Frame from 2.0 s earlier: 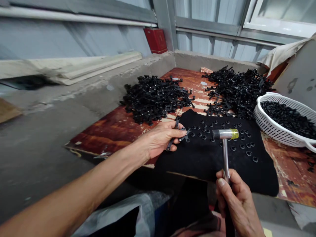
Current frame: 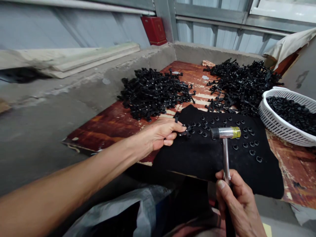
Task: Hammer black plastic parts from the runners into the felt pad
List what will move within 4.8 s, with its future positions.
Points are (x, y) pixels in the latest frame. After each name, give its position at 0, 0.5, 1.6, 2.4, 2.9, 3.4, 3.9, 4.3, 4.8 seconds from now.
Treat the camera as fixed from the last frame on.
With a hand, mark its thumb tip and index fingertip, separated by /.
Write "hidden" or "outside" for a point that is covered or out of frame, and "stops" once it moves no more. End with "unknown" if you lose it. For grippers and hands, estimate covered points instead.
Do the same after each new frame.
metal mallet with yellow and black tips: (226, 161) (219, 140) (227, 142) (227, 151) (227, 151) (217, 144) (205, 124) (212, 122) (201, 128)
black plastic linkage part: (181, 129) (181, 128) (178, 133) (180, 137) stops
left hand: (186, 130)/(181, 126) (187, 132)/(179, 124) (180, 123)/(179, 128) (186, 127)/(180, 133) (187, 127)/(180, 133) (185, 127)/(174, 134) (186, 127)/(175, 135) (187, 128)/(174, 134) (186, 130)/(172, 135)
right hand: (217, 178)/(213, 179) (226, 171)/(223, 139) (232, 169)/(229, 141) (232, 170)/(229, 152) (231, 171)/(229, 151) (225, 170)/(219, 145) (215, 154)/(204, 127) (219, 154)/(207, 125) (215, 156)/(204, 129)

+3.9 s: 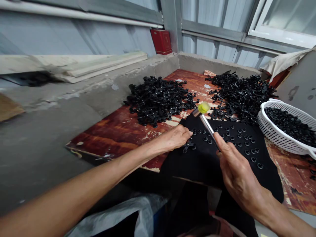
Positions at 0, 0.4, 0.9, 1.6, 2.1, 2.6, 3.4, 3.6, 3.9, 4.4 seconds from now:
metal mallet with yellow and black tips: (212, 132) (219, 130) (208, 135) (240, 147) (233, 157) (227, 148) (231, 145) (230, 146) (233, 147) (239, 155)
black plastic linkage part: (189, 144) (189, 145) (187, 145) (208, 165) (206, 166) (206, 176) (206, 174) (204, 175) (202, 161) (192, 143)
left hand: (193, 134)/(184, 141) (193, 135)/(183, 141) (193, 136)/(181, 141) (204, 159)/(201, 161) (213, 161)/(212, 161) (216, 175)/(208, 161) (211, 168)/(206, 179) (214, 172)/(210, 181) (211, 156)/(201, 157) (201, 139)/(194, 140)
right hand: (221, 160)/(211, 134) (225, 160)/(214, 132) (221, 161)/(210, 136) (228, 161)/(230, 160) (221, 172)/(220, 174) (218, 164)/(222, 166) (219, 157)/(219, 154) (217, 157)/(218, 155) (222, 159)/(221, 158) (228, 166)/(226, 165)

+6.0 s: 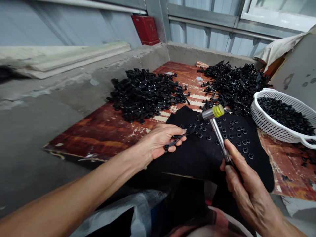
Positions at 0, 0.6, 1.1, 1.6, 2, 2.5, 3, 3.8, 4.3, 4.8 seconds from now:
metal mallet with yellow and black tips: hidden (223, 134) (222, 133) (209, 140) (218, 135) (211, 149) (227, 151) (234, 159) (223, 143) (224, 139)
black plastic linkage part: (180, 138) (179, 138) (179, 137) (178, 138) (189, 152) (188, 159) (195, 145) stops
left hand: (187, 133)/(184, 135) (187, 133)/(185, 135) (187, 133)/(184, 133) (188, 133)/(184, 134) (194, 152)/(181, 156) (195, 150)/(183, 152) (199, 136)/(190, 131) (200, 134)/(190, 131) stops

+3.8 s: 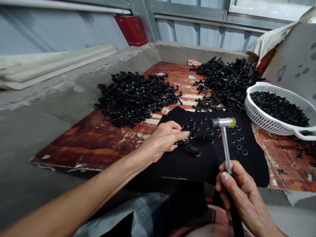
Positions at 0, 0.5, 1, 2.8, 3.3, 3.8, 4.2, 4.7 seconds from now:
metal mallet with yellow and black tips: (227, 157) (214, 141) (215, 137) (236, 152) (246, 154) (257, 157) (248, 156) (249, 162)
black plastic linkage part: hidden hidden hidden hidden hidden (189, 119) (213, 160) (219, 163)
left hand: (192, 134)/(181, 131) (189, 133)/(181, 132) (190, 134)/(180, 133) (124, 62)/(113, 67) (194, 108)/(195, 108) (186, 121)/(186, 120) (215, 149)/(204, 151) (221, 157)/(219, 170)
right hand: (221, 171)/(217, 172) (227, 170)/(219, 143) (232, 172)/(218, 140) (236, 167)/(233, 153) unknown

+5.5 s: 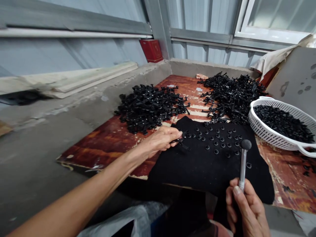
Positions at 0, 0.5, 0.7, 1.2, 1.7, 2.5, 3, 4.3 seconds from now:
metal mallet with yellow and black tips: (242, 174) (242, 175) (241, 175) (213, 143) (212, 131) (219, 146) (204, 144) (228, 163)
black plastic linkage part: (181, 142) (182, 142) (182, 143) (184, 143) (183, 143) (178, 155) (185, 178) (181, 131)
left hand: (186, 135)/(176, 141) (188, 134)/(178, 141) (188, 135)/(177, 141) (186, 135)/(177, 142) (185, 134)/(176, 142) (183, 150)/(171, 155) (193, 168)/(184, 177) (187, 130)/(180, 127)
right hand: (233, 184)/(229, 185) (232, 185)/(228, 185) (232, 184)/(228, 185) (220, 167)/(213, 142) (217, 160)/(207, 133) (221, 164)/(221, 141) (200, 158)/(201, 147) (224, 174)/(225, 164)

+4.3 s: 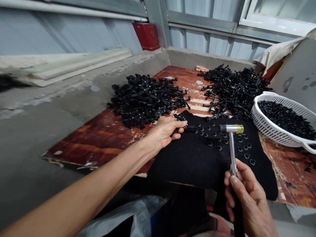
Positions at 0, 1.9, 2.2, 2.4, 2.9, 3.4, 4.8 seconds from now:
metal mallet with yellow and black tips: (233, 160) (208, 139) (219, 136) (228, 134) (224, 140) (242, 148) (220, 138)
black plastic linkage part: (182, 126) (182, 122) (185, 139) (190, 155) (197, 156) (190, 132) (192, 132)
left hand: (188, 125)/(181, 122) (188, 124)/(180, 123) (187, 128)/(185, 131) (199, 146)/(194, 152) (203, 146)/(192, 131) (197, 131)/(185, 132) (198, 131)/(187, 130)
right hand: (231, 172)/(230, 160) (221, 162)/(213, 135) unknown

